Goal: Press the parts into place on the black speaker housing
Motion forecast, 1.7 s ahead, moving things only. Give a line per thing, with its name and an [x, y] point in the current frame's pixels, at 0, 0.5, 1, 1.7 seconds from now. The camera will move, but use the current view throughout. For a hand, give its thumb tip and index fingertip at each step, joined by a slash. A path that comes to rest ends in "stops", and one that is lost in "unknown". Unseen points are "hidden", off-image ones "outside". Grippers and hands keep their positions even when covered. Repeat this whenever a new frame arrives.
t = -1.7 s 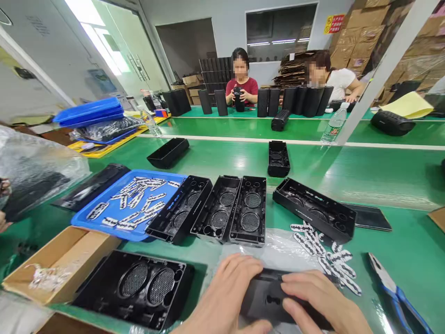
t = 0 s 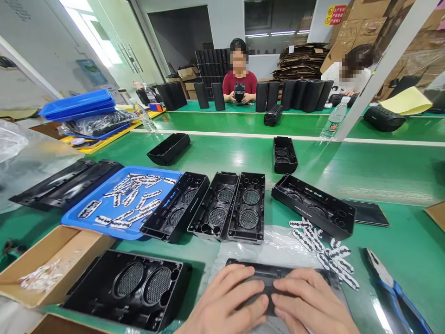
black speaker housing: [275, 289] [276, 291] [280, 291] [292, 285]
left hand: [260, 311]/[265, 302] [263, 315]/[267, 303] [264, 318]/[267, 302] [294, 291]/[304, 297]
right hand: [283, 302]/[274, 299] [285, 308]/[276, 303] [312, 306]/[303, 302] [332, 298]/[320, 294]

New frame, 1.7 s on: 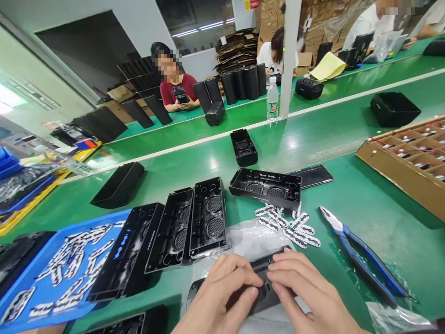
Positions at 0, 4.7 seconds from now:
black speaker housing: [247, 286] [240, 292]
left hand: [252, 290]/[262, 290] [237, 324]/[248, 305]
right hand: [283, 280]/[269, 283] [262, 312]/[256, 293]

